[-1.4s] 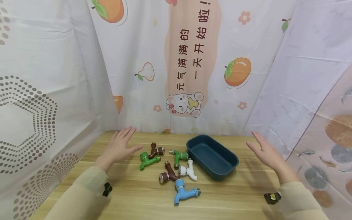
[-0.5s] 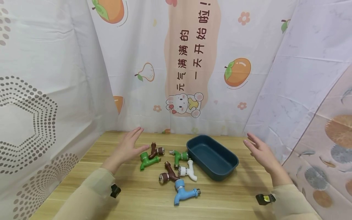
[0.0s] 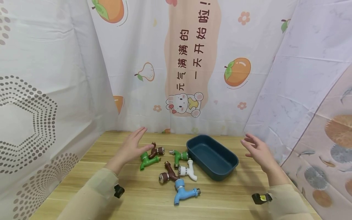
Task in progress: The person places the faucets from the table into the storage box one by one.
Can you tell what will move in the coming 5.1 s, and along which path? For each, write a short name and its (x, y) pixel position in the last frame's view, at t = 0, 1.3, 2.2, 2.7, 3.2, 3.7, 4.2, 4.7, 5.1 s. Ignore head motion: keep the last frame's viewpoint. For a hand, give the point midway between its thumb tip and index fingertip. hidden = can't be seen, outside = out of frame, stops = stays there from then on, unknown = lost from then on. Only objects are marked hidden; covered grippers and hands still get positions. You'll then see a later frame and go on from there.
right hand: (245, 138) (239, 142) (238, 148) (237, 151) (236, 155) (235, 158) stops

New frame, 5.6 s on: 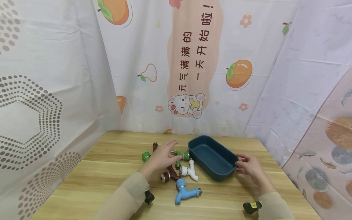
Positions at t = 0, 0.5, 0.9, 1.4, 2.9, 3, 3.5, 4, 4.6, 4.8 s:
left hand: (179, 150) (172, 146) (166, 145) (159, 144) (147, 147) (146, 148) (147, 151) (147, 154) stops

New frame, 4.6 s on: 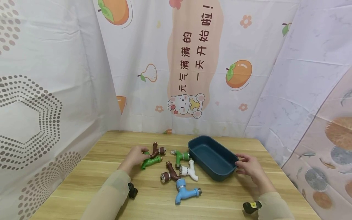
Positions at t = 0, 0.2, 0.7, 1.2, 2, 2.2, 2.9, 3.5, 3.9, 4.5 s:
green plastic faucet: (150, 161) (150, 161) (150, 161) (150, 158) (152, 151) (153, 149) (157, 146) (159, 144) (161, 143) (167, 143)
left hand: (146, 155) (147, 155) (146, 155) (146, 151) (148, 144) (149, 142) (153, 139) (155, 138) (158, 136) (164, 136)

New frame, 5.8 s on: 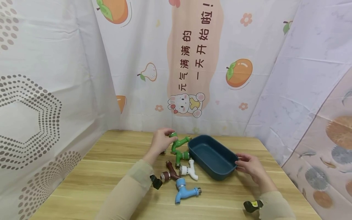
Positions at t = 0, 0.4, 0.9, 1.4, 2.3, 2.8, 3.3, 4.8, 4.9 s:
green plastic faucet: (178, 142) (181, 142) (188, 144) (195, 145) (208, 149) (212, 153) (215, 158) (217, 164) (217, 164)
left hand: (175, 135) (178, 136) (185, 136) (192, 138) (205, 141) (208, 146) (211, 149) (200, 138) (199, 138)

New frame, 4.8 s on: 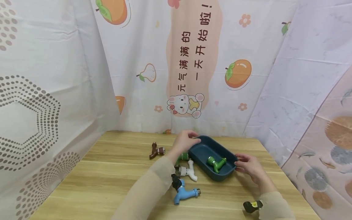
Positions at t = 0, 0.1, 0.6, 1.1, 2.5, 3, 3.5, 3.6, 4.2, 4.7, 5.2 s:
brown plastic faucet: (177, 174) (177, 174) (177, 174) (177, 174) (177, 174) (177, 174) (177, 174) (177, 174) (177, 174) (177, 174) (169, 177)
left hand: (199, 139) (198, 138) (190, 137) (183, 137) (170, 145) (168, 152) (166, 158) (166, 159) (165, 166) (165, 171) (165, 172)

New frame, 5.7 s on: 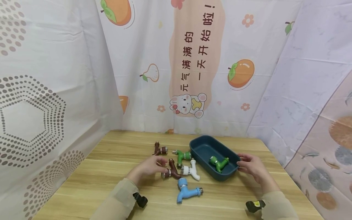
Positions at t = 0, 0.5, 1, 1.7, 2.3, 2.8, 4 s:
brown plastic faucet: (173, 172) (173, 172) (173, 171) (173, 168) (171, 166) (171, 162) (168, 154)
left hand: (166, 168) (165, 172) (165, 174) (164, 169) (164, 165) (163, 163) (160, 155)

